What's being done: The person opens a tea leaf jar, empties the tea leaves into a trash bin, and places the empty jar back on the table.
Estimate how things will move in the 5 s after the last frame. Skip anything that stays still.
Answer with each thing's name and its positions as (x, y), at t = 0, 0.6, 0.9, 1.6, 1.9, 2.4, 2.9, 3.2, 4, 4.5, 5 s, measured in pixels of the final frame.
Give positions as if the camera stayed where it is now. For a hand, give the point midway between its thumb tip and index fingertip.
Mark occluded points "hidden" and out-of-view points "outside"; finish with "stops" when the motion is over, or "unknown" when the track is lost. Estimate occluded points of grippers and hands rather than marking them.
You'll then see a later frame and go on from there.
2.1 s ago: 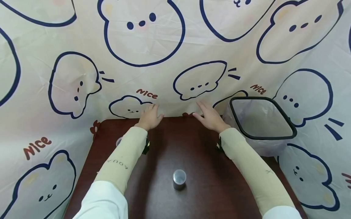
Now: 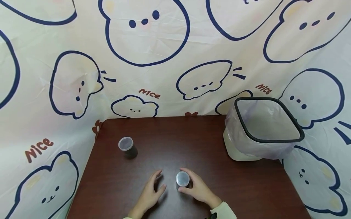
clear tea leaf jar: (182, 184) (182, 182) (183, 177) (181, 170) (180, 170) (182, 169) (183, 166) stops
round translucent jar lid: (183, 178) (185, 176) (188, 169) (189, 162) (188, 162) (189, 161) (190, 157) stops
left hand: (161, 177) (163, 175) (165, 173) (176, 169) (177, 169) (180, 170) (181, 169) (183, 169) stops
right hand: (175, 178) (178, 175) (181, 169) (184, 161) (182, 162) (183, 160) (185, 155) (185, 153) (185, 156) stops

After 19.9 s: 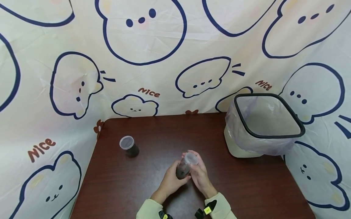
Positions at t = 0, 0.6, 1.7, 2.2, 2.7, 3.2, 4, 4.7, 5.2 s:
round translucent jar lid: (191, 159) (192, 159) (193, 158) (198, 155) (209, 151) (211, 151) (211, 155) (212, 160) (213, 162)
right hand: (185, 158) (184, 158) (186, 157) (192, 153) (204, 150) (206, 149) (206, 154) (207, 160) (209, 162)

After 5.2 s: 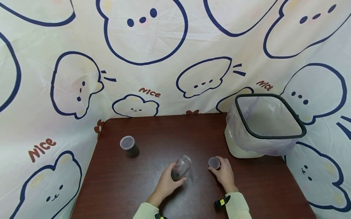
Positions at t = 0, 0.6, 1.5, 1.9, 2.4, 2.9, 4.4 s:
right hand: (209, 163) (210, 164) (212, 161) (214, 156) (222, 148) (231, 142) (304, 124)

